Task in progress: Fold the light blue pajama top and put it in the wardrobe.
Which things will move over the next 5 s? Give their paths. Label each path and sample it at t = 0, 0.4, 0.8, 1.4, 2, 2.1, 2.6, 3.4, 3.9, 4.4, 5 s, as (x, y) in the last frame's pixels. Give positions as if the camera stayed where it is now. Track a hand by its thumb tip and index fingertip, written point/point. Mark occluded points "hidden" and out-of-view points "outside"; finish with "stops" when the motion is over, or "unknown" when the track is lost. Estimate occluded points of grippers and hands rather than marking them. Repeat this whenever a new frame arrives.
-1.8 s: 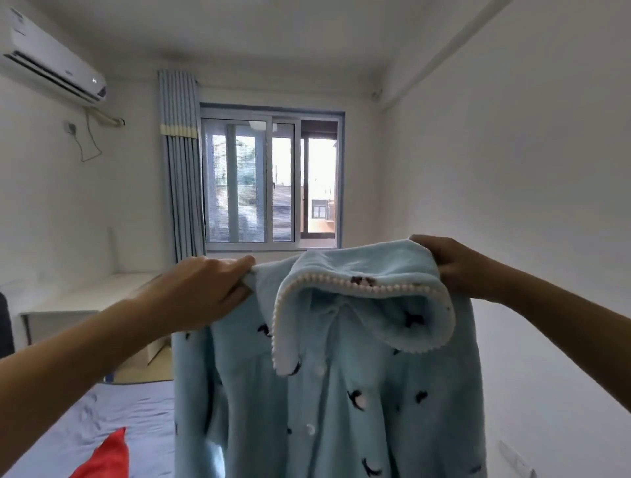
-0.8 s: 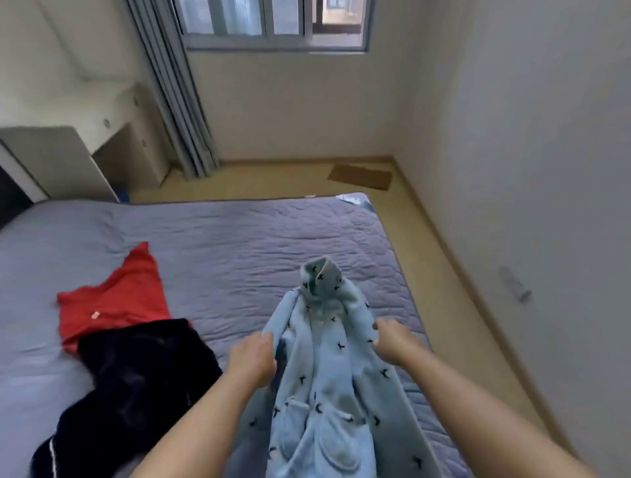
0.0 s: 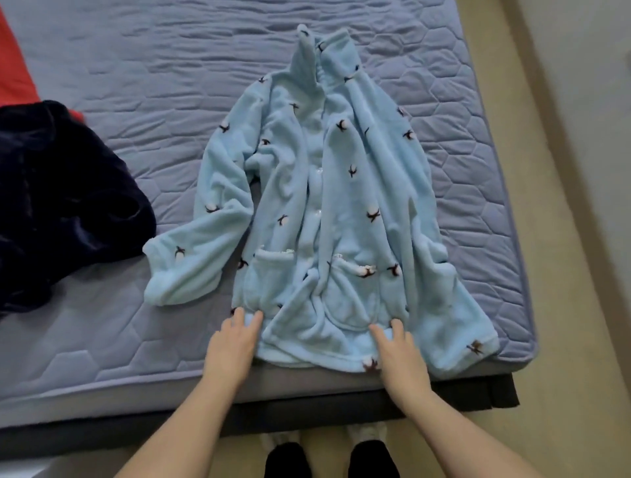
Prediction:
light blue pajama top: (325, 217) (316, 238) (317, 237) (317, 236) (298, 217) (298, 224) (273, 223) (300, 241) (304, 246) stops
left hand: (243, 339)/(255, 311) (179, 396)/(196, 372) (311, 357)/(318, 321) (229, 286)/(216, 271) (103, 194)/(92, 187) outside (60, 217)/(64, 197) (191, 361)/(183, 363) (201, 416)/(198, 391) (209, 383)/(208, 388) (168, 402)/(160, 400)
right hand: (388, 357)/(371, 324) (467, 408)/(447, 385) (453, 333)/(465, 314) (403, 295)/(398, 258) (268, 231)/(271, 217) (235, 199)/(241, 178) (180, 224)/(179, 183) (286, 342)/(299, 347) (322, 414)/(319, 425) (285, 390)/(286, 398) (347, 383)/(351, 385)

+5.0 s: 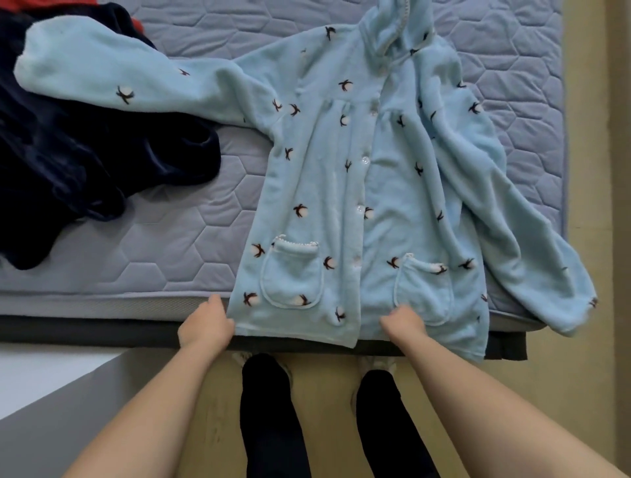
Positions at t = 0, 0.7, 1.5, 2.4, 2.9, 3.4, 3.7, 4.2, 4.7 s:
light blue pajama top: (365, 192) (348, 197) (343, 213) (345, 181) (357, 177) (367, 160) (370, 169) (374, 196) (374, 196)
left hand: (229, 315)/(221, 313) (376, 308)/(381, 276) (498, 181)/(479, 179) (502, 58)/(496, 61) (534, 80)/(524, 67) (532, 64)/(532, 64) (550, 68)/(534, 39) (508, 59)/(485, 49) (213, 144)/(206, 141)
right hand: (385, 320)/(389, 322) (514, 329)/(523, 333) (574, 187)/(568, 188) outside outside outside outside (586, 88)/(569, 80) (358, 113)/(355, 104)

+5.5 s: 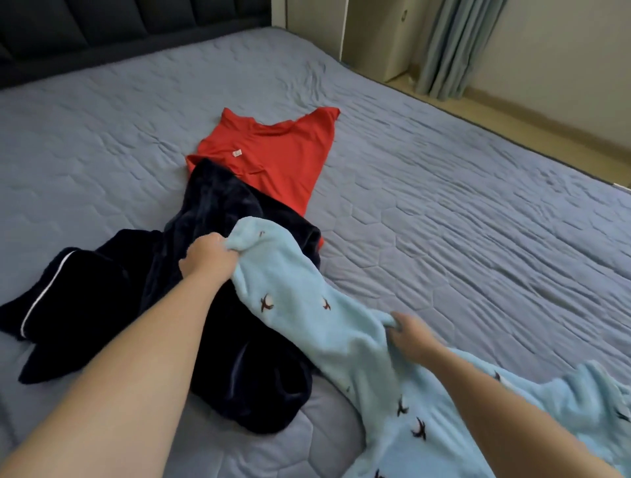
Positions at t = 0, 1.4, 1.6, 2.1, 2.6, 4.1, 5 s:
light blue pajama top: (454, 443) (414, 399) (412, 402) (446, 470) outside outside outside
left hand: (229, 243)/(223, 243) (208, 243)/(199, 242) (208, 246)/(194, 247) (220, 234)/(218, 229) unknown
right hand: (387, 327)/(388, 327) (361, 293)/(364, 300) (366, 289)/(364, 296) (409, 300)/(401, 305) outside outside outside

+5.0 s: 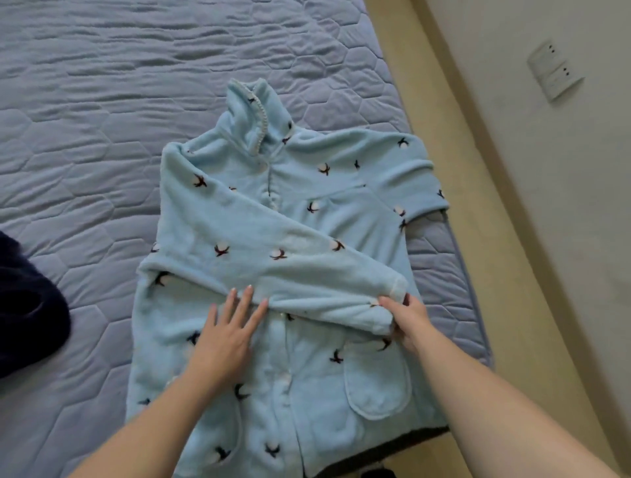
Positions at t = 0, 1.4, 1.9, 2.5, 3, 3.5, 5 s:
light blue pajama top: (281, 286) (350, 187) (485, 82) (285, 280) (291, 275) (287, 264) (287, 284)
left hand: (245, 339)/(261, 293) (416, 120)/(415, 125) outside (237, 329)/(222, 331) (368, 228)/(376, 237) (307, 200)/(277, 187) (287, 299)/(254, 266)
right hand: (374, 300)/(380, 295) (483, 168)/(470, 171) (508, 74)/(512, 73) (383, 269)/(337, 249) (349, 155)/(328, 151) (293, 122)/(278, 97) (376, 218)/(345, 198)

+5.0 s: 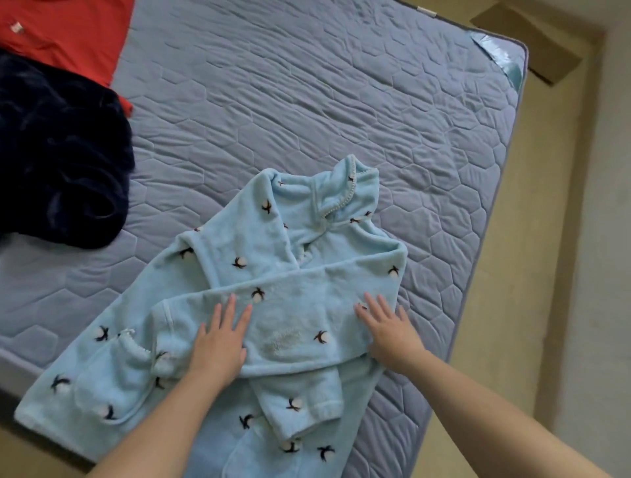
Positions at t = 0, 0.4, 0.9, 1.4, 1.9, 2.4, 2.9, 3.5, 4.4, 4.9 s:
light blue pajama top: (256, 330) (257, 335) (263, 328) (259, 329) (259, 329) (259, 329) (259, 329) (257, 333) (257, 337) (243, 342)
left hand: (247, 342)/(246, 297) (293, 346)/(291, 306) (376, 337)/(395, 314) (325, 351)/(320, 310) (190, 373)/(197, 329) (114, 381)/(150, 337) (79, 458)/(125, 409) (45, 437)/(25, 422) outside outside
right hand: (369, 337)/(358, 300) (387, 317)/(379, 312) (410, 267)/(408, 263) (374, 291)/(363, 258) (292, 365)/(285, 328) (263, 444)/(260, 393) outside outside outside outside

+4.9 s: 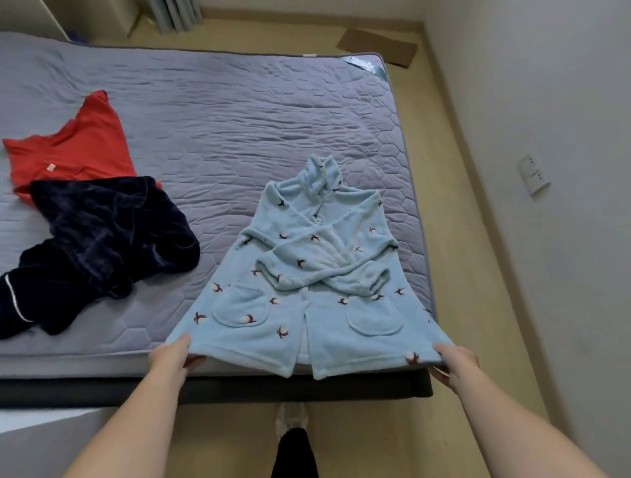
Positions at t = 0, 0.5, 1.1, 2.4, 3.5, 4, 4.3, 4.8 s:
light blue pajama top: (311, 271) (317, 328) (323, 252) (319, 330) (314, 325) (319, 313) (316, 320) (316, 320)
left hand: (191, 338)/(183, 341) (172, 435)/(163, 433) (244, 200)/(234, 201) (286, 251)/(294, 239) (302, 256)/(306, 246) (312, 253)/(306, 230) (313, 264)/(310, 234) (303, 318)/(299, 322)
right hand: (430, 349)/(435, 351) (479, 437)/(478, 432) (414, 217)/(432, 210) (360, 266)/(353, 249) (339, 260)/(336, 250) (331, 256)/(333, 233) (332, 264)/(328, 239) (336, 279)/(324, 258)

